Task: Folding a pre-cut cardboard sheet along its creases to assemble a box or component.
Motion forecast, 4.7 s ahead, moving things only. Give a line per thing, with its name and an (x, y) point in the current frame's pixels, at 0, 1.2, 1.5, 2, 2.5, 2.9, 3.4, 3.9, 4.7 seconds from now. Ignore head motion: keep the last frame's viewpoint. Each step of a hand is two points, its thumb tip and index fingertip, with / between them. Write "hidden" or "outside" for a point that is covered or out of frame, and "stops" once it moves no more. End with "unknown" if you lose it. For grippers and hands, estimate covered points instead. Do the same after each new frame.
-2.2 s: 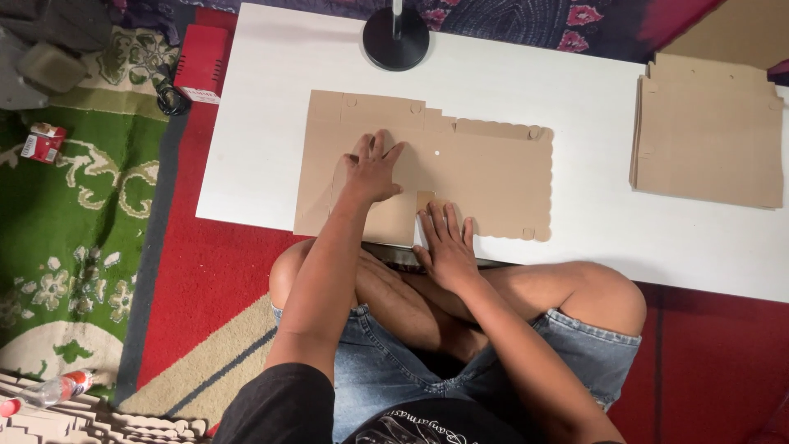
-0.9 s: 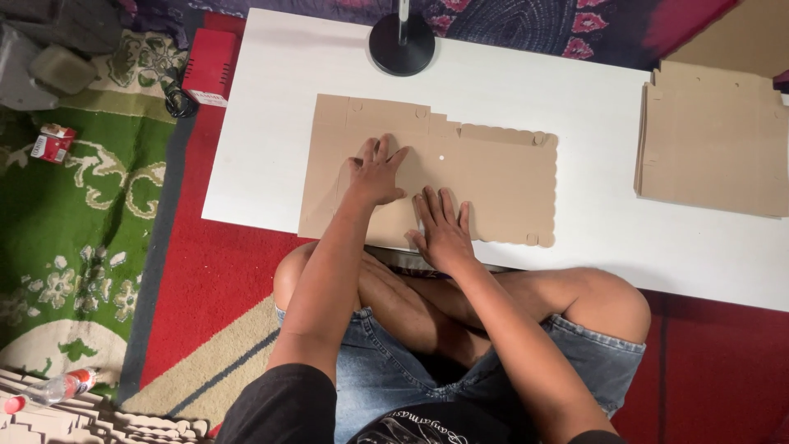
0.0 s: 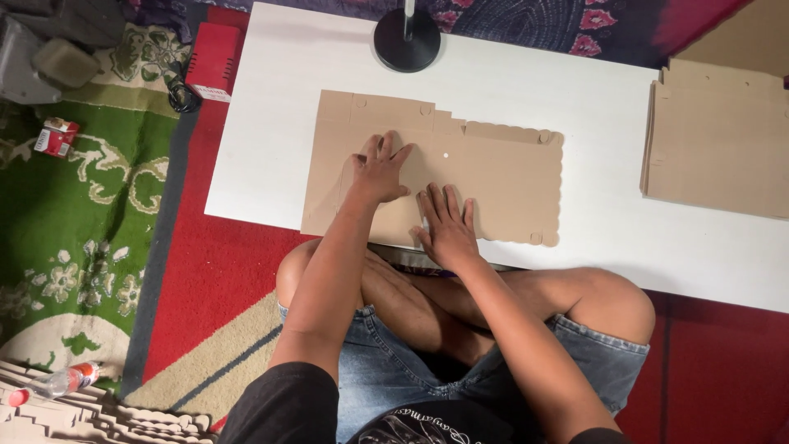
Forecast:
pre-cut brown cardboard sheet: (438, 168) (437, 167) (437, 167) (445, 172) (454, 176) (454, 165) (447, 166) (445, 158) (427, 175)
left hand: (408, 192)/(409, 146) (407, 191)/(408, 146) (406, 191)/(408, 147) (391, 180)/(388, 147) (339, 195)/(332, 180) (330, 201)/(320, 188) (376, 243)/(387, 197) (373, 213)/(382, 201) (343, 189)/(347, 187)
right hand: (415, 225)/(422, 193) (419, 238)/(426, 206) (413, 220)/(419, 187) (450, 273)/(445, 249) (468, 273)/(461, 262) (467, 269)/(460, 259) (467, 264)/(459, 253) (470, 259)/(462, 246) (482, 252)/(488, 214)

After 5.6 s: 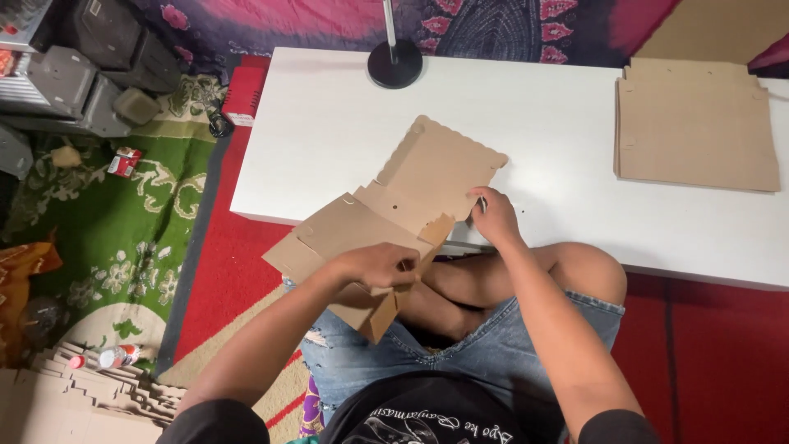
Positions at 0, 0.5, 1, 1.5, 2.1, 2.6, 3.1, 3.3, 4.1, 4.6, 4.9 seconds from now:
left hand: (418, 276)/(413, 279) (426, 237)/(425, 224) (436, 243)/(442, 230) (444, 247)/(452, 238) (446, 205)/(441, 208) (446, 199)/(447, 203) (449, 194)/(448, 195) (450, 194)/(450, 196) (454, 202)/(455, 208) stops
right hand: (476, 205)/(471, 193) (473, 212)/(470, 197) (468, 214)/(470, 188) (464, 210)/(474, 179) (466, 209)/(458, 198) (466, 214)/(461, 194) (456, 211)/(460, 198) (451, 210)/(452, 202) (452, 222)/(457, 209) (455, 220)/(459, 205) (461, 211)/(463, 199)

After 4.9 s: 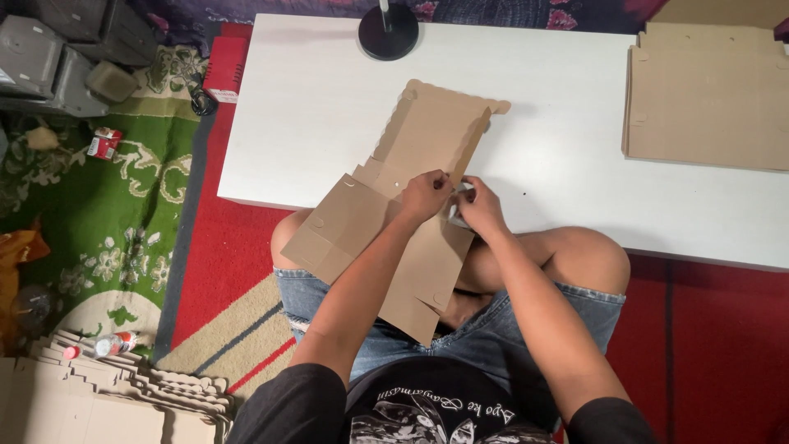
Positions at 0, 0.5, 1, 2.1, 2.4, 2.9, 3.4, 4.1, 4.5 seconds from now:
left hand: (449, 181)/(449, 188) (447, 185)/(448, 187) (454, 188)/(452, 192) (446, 181)/(434, 148) (432, 176)/(434, 149) stops
right hand: (458, 194)/(461, 180) (502, 110)/(503, 94) (497, 107)/(501, 101) (448, 188)/(454, 161) (453, 169)/(463, 144) (440, 191)/(449, 164) (465, 150)/(478, 126) (453, 169)/(464, 144) (459, 162)/(472, 138)

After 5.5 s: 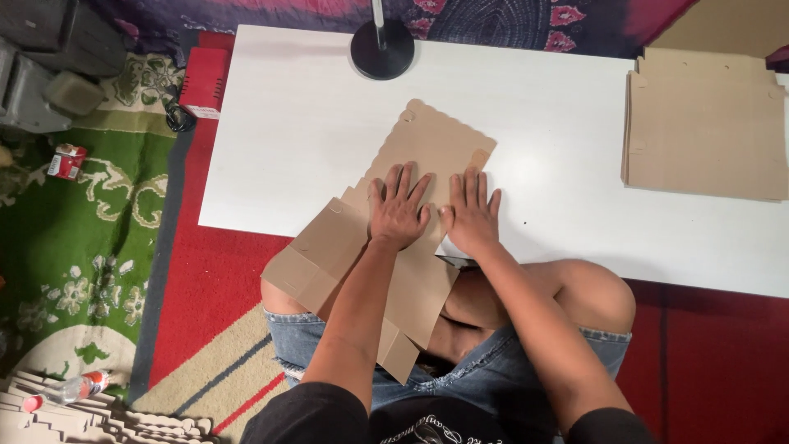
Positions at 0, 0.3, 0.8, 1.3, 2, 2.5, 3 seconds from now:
right hand: (444, 206)/(454, 177) (433, 217)/(438, 189) (456, 182)/(467, 156) (433, 222)/(441, 193) (456, 191)/(464, 165) (442, 211)/(445, 184) (457, 182)/(466, 155)

